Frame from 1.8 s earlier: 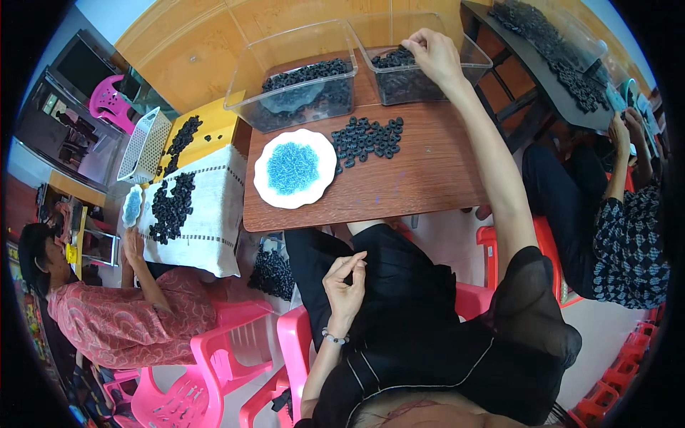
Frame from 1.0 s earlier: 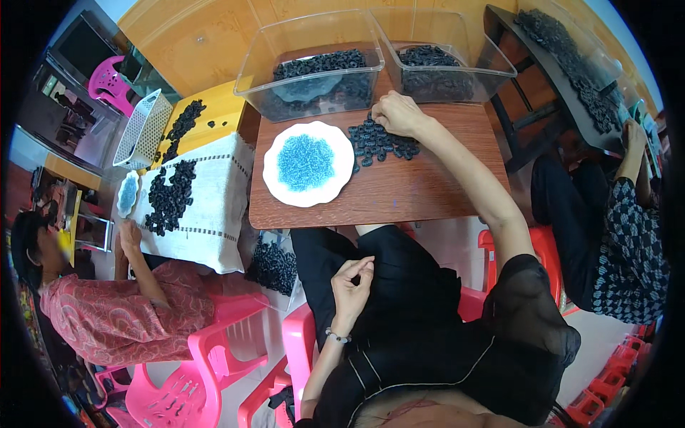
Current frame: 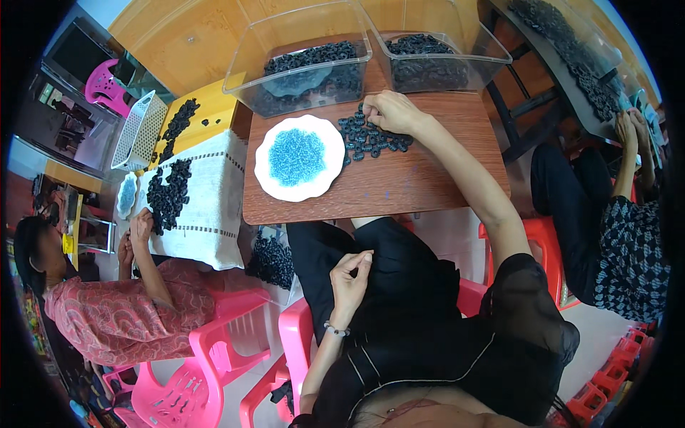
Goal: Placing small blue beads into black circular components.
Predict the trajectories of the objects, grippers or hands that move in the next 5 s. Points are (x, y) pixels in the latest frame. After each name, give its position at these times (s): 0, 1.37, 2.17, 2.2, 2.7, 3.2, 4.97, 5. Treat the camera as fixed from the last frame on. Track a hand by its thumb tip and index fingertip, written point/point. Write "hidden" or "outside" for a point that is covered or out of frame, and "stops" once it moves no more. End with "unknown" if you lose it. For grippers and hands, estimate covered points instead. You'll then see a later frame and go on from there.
left hand: (369, 256)/(371, 252) (367, 257)/(368, 251) (369, 249)/(370, 244) (368, 249)/(369, 244) (318, 177)/(317, 172) (329, 155)/(326, 152) (294, 148)/(288, 149) (294, 150)/(287, 151)
right hand: (372, 118)/(369, 113) (330, 156)/(332, 155) (328, 159)/(333, 155) (326, 160)/(331, 156) (329, 129)/(339, 130) (330, 126)/(344, 131) (305, 103)/(303, 114) (302, 104)/(301, 115)

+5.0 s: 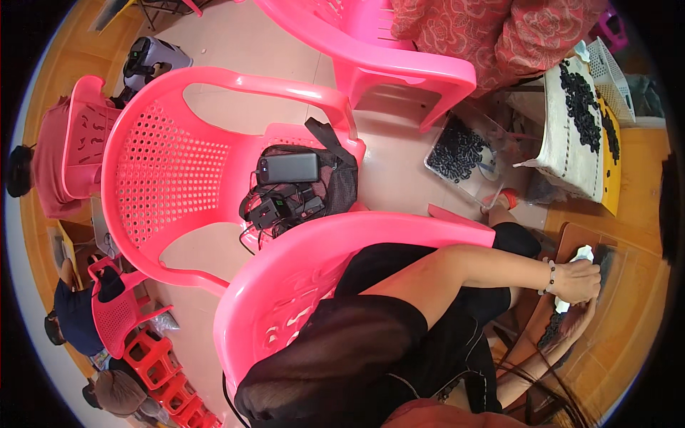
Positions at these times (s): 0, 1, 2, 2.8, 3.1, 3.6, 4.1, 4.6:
black ring component: hidden hidden hidden hidden (538, 356) (526, 360) (515, 362) (506, 365)
small blue bead: hidden hidden hidden hidden (540, 342) (516, 365) (509, 360) (514, 353)
left hand: (584, 298)/(585, 289) (597, 273)/(590, 281) (566, 302)/(568, 298) (551, 319)/(549, 316) (544, 323)/(545, 326) (535, 330)/(538, 326) (531, 338)/(537, 333) (527, 335)/(537, 333)
right hand: (592, 297)/(587, 288) (599, 278)/(586, 287) (581, 300)/(574, 294) (550, 324)/(544, 319) (540, 347)/(539, 342) (514, 372)/(513, 366) (507, 365)/(507, 361) (511, 358)/(512, 357)

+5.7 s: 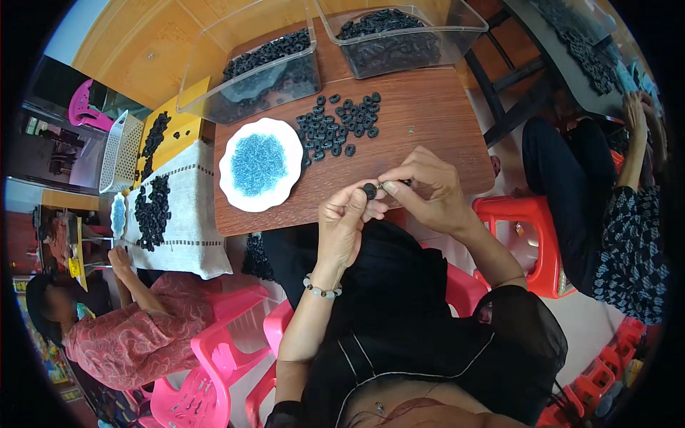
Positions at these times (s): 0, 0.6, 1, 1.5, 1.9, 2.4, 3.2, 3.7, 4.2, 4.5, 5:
black ring component: (369, 190) (368, 197) (370, 202) (370, 208) (372, 212) (357, 206) (364, 209) (367, 212) (368, 214) stops
black ring component: (406, 182) (402, 208) (399, 206) hidden hidden hidden (387, 190) (381, 202) (378, 209) (378, 212) (375, 216)
left hand: (359, 191)/(374, 179) (355, 195)/(366, 190) (358, 198)/(369, 198) (356, 203)/(376, 206) (364, 211)/(367, 195) (362, 212)/(353, 190) (367, 213)/(369, 199) (372, 216)/(371, 197) (375, 220)/(373, 201) stops
right hand: (391, 185)/(384, 177) (386, 211)/(384, 205) (384, 210)/(382, 202) (376, 210)/(371, 197) (372, 205)/(370, 197) (366, 199)/(363, 202) (389, 187)/(381, 188) (388, 200)/(380, 194) (386, 207)/(379, 204) (387, 208)/(383, 207) (384, 214)/(381, 212)

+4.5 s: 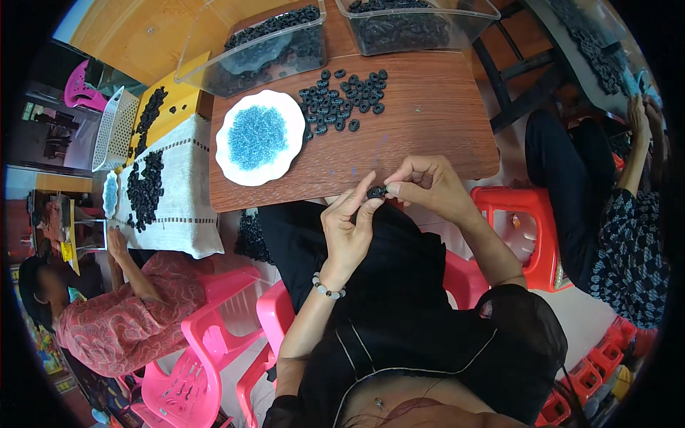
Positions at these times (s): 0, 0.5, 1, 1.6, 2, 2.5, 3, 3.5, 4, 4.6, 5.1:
black ring component: (375, 193) (375, 195) (376, 197) (378, 200) (381, 204) (384, 208) (387, 213) (387, 214) (389, 216) (380, 211) (387, 212)
black ring component: (383, 189) (379, 194) (380, 196) (382, 199) (383, 203) (386, 208) (388, 212) (388, 213) (390, 215) (382, 210) (389, 211)
left hand: (380, 198)/(376, 177) (379, 198)/(377, 183) (377, 200)/(378, 185) (374, 203)/(379, 187) (377, 206)/(383, 190) (377, 211)/(382, 195) (380, 215)/(390, 202) (384, 216)/(390, 203) (391, 216)/(394, 203) (374, 215)/(379, 199) (382, 216)/(387, 200)
right hand: (392, 186)/(388, 185) (389, 192)/(386, 190) (389, 194)/(388, 194) (390, 201)/(393, 202) (390, 204)/(394, 206) (391, 210)/(380, 195) (399, 212)/(367, 213) (397, 215)/(370, 216) (399, 221)/(372, 219) (391, 210)/(383, 205) (397, 211)/(396, 211)

